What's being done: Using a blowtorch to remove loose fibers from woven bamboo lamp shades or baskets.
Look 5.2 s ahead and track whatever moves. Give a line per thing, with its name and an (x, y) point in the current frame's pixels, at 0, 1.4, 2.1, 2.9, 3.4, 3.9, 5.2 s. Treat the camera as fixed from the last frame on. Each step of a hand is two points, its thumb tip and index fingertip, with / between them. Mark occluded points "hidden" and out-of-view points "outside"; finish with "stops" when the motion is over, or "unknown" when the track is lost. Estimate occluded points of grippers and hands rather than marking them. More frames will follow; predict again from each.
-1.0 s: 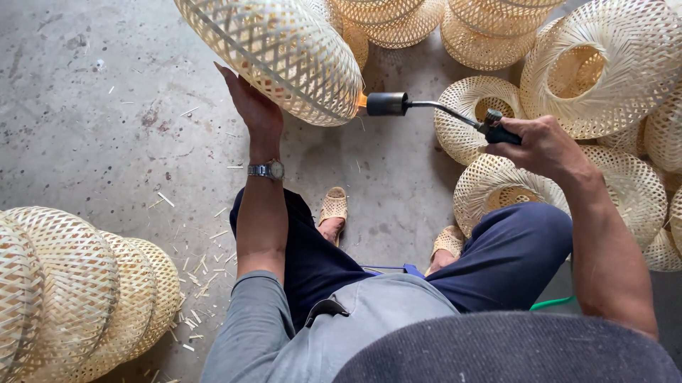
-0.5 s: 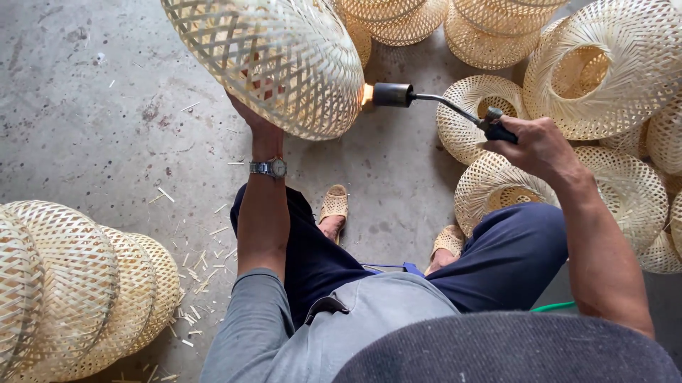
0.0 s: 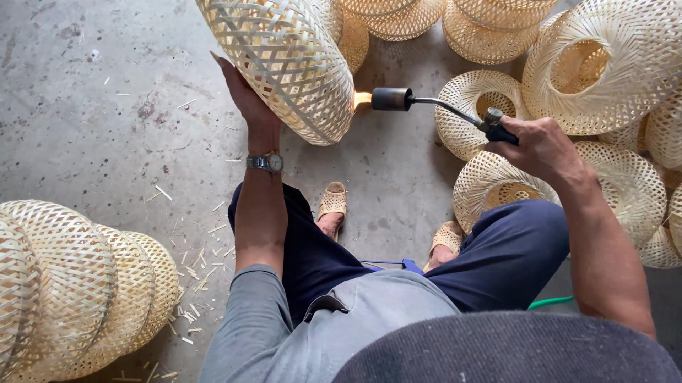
woven bamboo lamp shade: (283, 62) (302, 66) (293, 56) (282, 48) (290, 46) (292, 47) (311, 63)
black gas blowtorch: (454, 111) (446, 118) (446, 113) (436, 104) (441, 49) (445, 69) (481, 20)
left hand: (218, 69)/(242, 42) (232, 63)/(270, 53) (229, 68)/(267, 52) (241, 66)/(260, 50) (251, 67)/(272, 58) (250, 67)/(271, 65) (253, 78)/(272, 64)
right hand: (484, 152)/(493, 134) (485, 155)/(493, 138) (481, 153)/(491, 136) (477, 141)/(481, 125) (487, 104)/(497, 84) (493, 121)/(502, 103) (526, 80)/(541, 63)

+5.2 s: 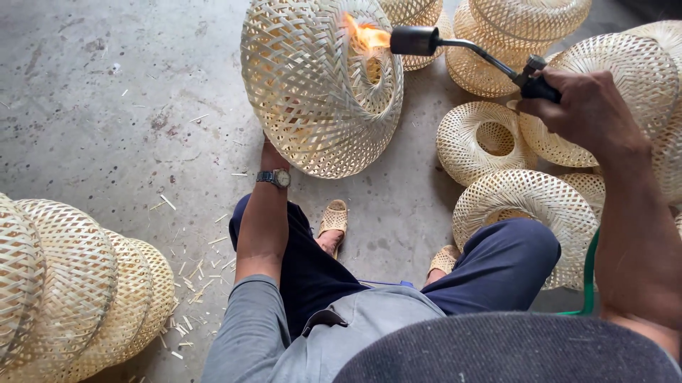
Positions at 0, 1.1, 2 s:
woven bamboo lamp shade: (322, 83) (288, 72) (325, 89)
black gas blowtorch: (482, 52) (422, 116) (460, 47)
left hand: (267, 93)/(285, 82) (243, 93)/(263, 80) (267, 91)/(281, 82)
right hand: (522, 107)/(536, 93) (462, 165)/(469, 145) (501, 99)/(504, 95)

